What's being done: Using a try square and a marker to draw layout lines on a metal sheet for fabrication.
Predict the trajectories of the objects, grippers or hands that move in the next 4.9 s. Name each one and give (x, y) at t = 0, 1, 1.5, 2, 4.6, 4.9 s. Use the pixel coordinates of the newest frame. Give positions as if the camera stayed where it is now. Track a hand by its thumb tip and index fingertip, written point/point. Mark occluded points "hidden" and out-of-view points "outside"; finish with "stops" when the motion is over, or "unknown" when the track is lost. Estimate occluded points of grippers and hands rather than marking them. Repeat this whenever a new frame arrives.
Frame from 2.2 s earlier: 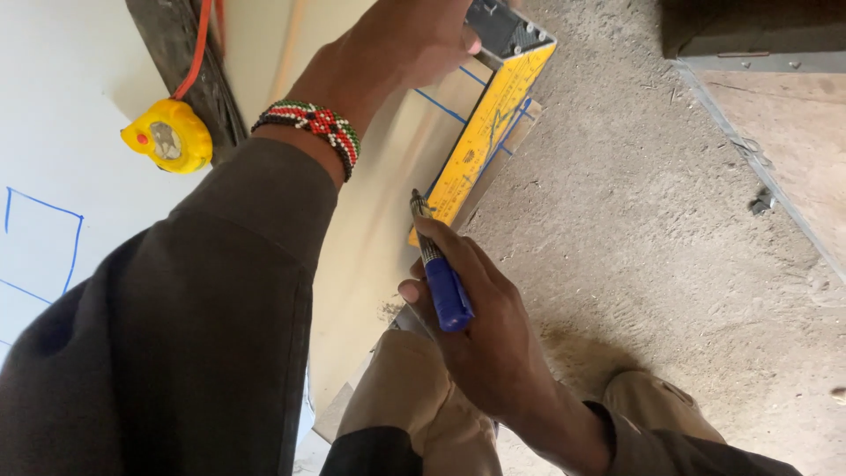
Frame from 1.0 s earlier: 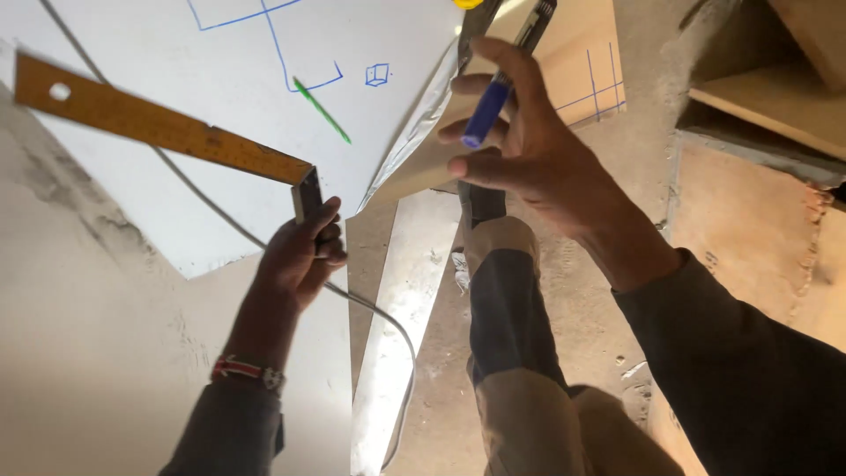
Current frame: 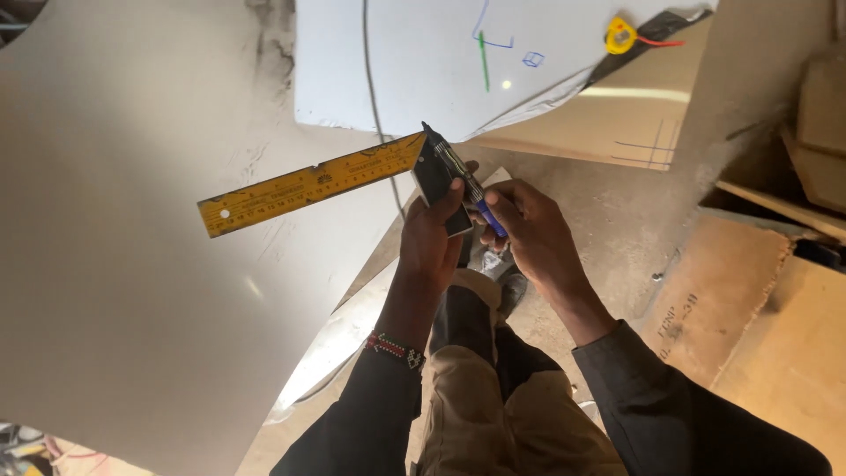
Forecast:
yellow try square with black handle: (337, 176) (126, 226) (135, 163) (169, 160) (318, 126) (326, 114)
blue permanent marker: (461, 175) (201, 160) (252, 157) (265, 127) hidden hidden
blue marker cap: (490, 218) (293, 189) (206, 86) (275, 115) hidden hidden
green pen: (484, 61) (484, 61) (484, 61) (484, 61) (300, 101) (294, 104)
left hand: (463, 180)/(475, 165) (214, 164)/(228, 154) (247, 176)/(268, 174) (258, 127)/(269, 131) (332, 153)/(330, 161) (337, 146)/(332, 147)
right hand: (488, 191)/(482, 197) (279, 203)/(294, 191) (208, 94)/(204, 91) (268, 112)/(278, 110) (306, 92)/(306, 92) (298, 80)/(308, 89)

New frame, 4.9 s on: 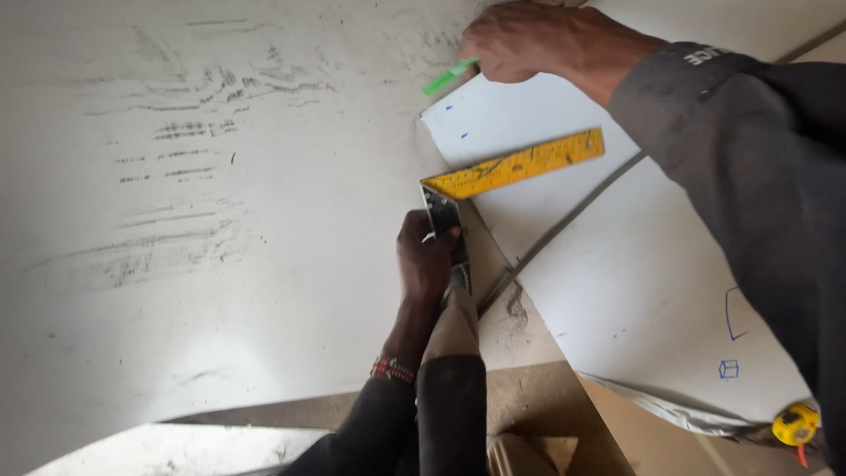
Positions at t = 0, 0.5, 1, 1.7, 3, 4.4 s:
yellow try square with black handle: (496, 171) (493, 139) (486, 140) (485, 138) (474, 144) (485, 135)
green pen: (453, 74) (473, 72) (472, 72) (487, 36) (507, 97) (545, 56)
left hand: (454, 233)/(443, 224) (470, 208)/(465, 181) (462, 185)/(463, 174) (463, 182)/(460, 178) stops
right hand: (505, 51)/(494, 78) (522, 53)/(504, 80) (525, 60)/(508, 82) (494, 47)/(485, 38) (478, 115)/(484, 121) (515, 80)/(516, 87)

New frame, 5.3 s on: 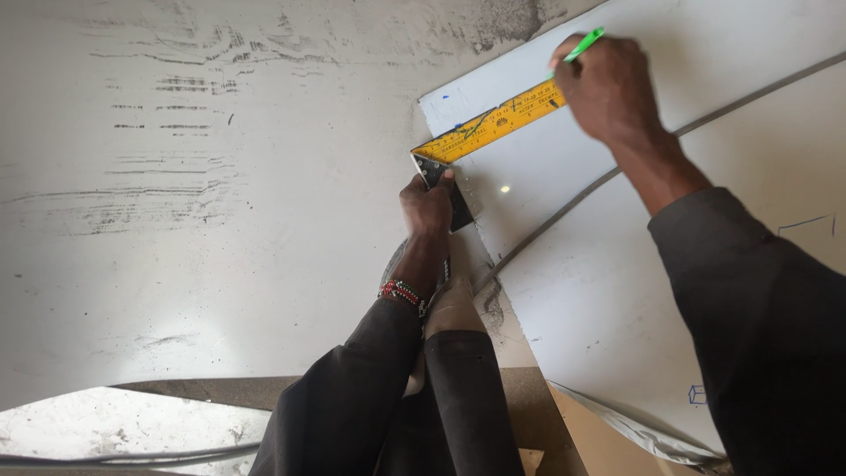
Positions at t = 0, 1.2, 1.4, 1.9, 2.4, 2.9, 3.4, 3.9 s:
yellow try square with black handle: (478, 131) (480, 131) (468, 131) (460, 95) (457, 81) (455, 70) stops
green pen: (576, 52) (508, 41) (508, 37) (513, 26) (514, 22) (574, 37) (587, 97) (522, 55)
left hand: (451, 172)/(451, 173) (453, 174)/(456, 173) (429, 186)/(430, 174) (425, 143)/(424, 143) (424, 121)/(429, 114) (418, 109)/(421, 118) (420, 97)/(421, 110) (418, 105)/(419, 126)
right hand: (563, 60)/(555, 69) (501, 52)/(502, 44) (501, 46)/(502, 42) (502, 31)/(515, 34) (499, 29)/(513, 27) (552, 15)/(545, 41) (568, 80)/(547, 95) (500, 44)/(486, 70)

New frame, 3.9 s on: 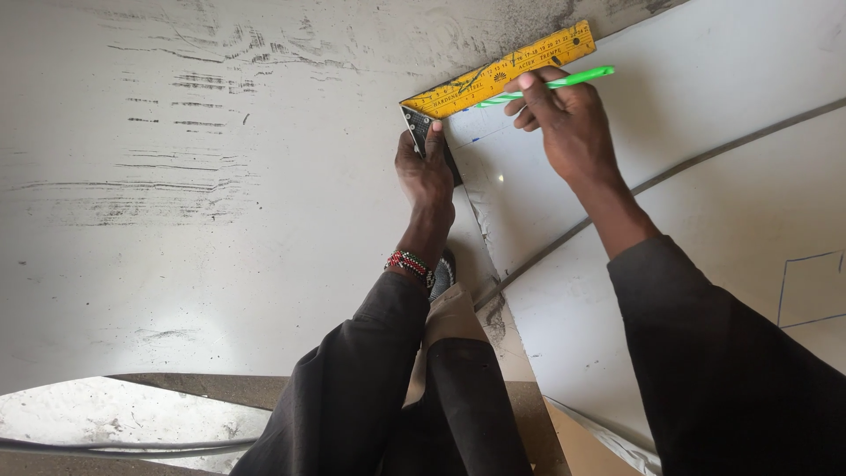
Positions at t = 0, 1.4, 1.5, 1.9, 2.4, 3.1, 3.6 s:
green pen: (545, 86) (516, 98) (488, 113) (504, 105) (567, 78) (594, 67) (583, 72)
right hand: (524, 74)/(506, 96) (488, 94)/(479, 100) (467, 108)/(455, 113) (477, 105)/(469, 114) (547, 72)/(534, 80) (583, 62)/(565, 64) (563, 75)/(552, 72)

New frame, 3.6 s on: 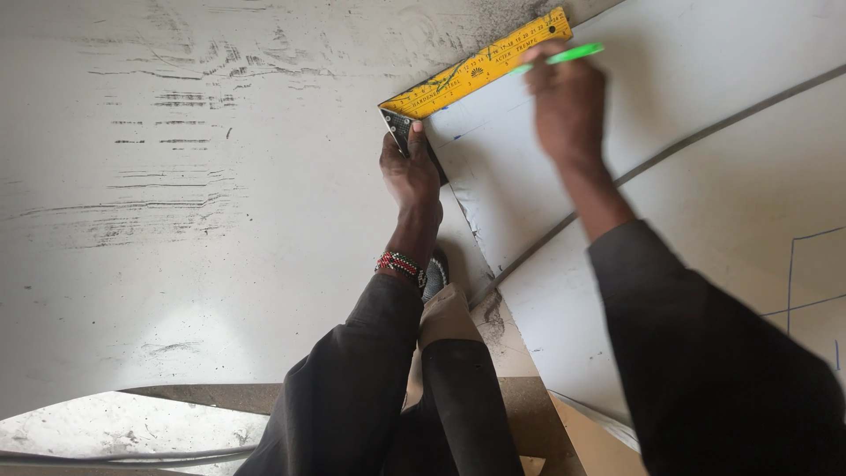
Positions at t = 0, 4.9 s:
yellow try square with black handle: (455, 82) (426, 152)
left hand: (416, 117)/(418, 137) (438, 98)/(443, 85)

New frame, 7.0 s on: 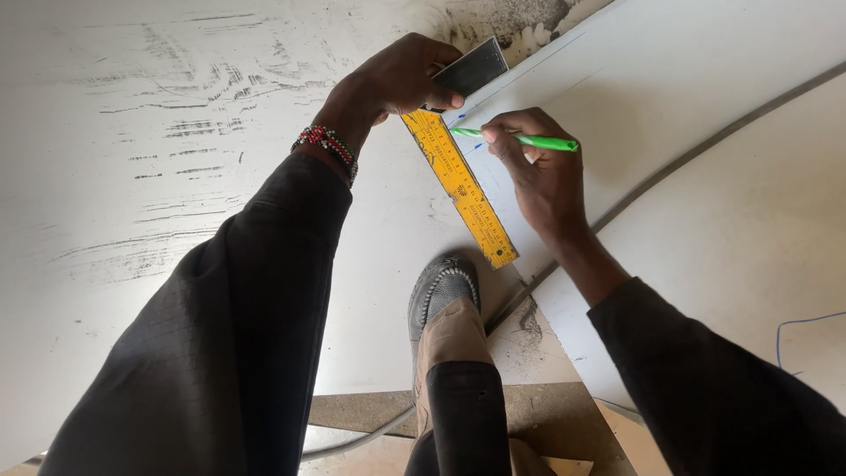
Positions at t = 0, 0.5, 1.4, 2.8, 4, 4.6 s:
yellow try square with black handle: (451, 169) (445, 175) (453, 173) (452, 173) (489, 152) (484, 154)
green pen: (518, 138) (481, 168) (545, 263) (550, 273) (604, 7) (605, 10)
left hand: (459, 109)/(473, 86) (457, 111)/(471, 87) (459, 109)/(473, 87) (458, 110)/(471, 83) (498, 81)/(510, 64) (490, 86)/(505, 72)
right hand: (490, 136)/(485, 132) (463, 153)/(455, 141) (522, 241)/(508, 237) (531, 249)/(517, 241) (601, 27)/(584, 14) (597, 25)/(581, 19)

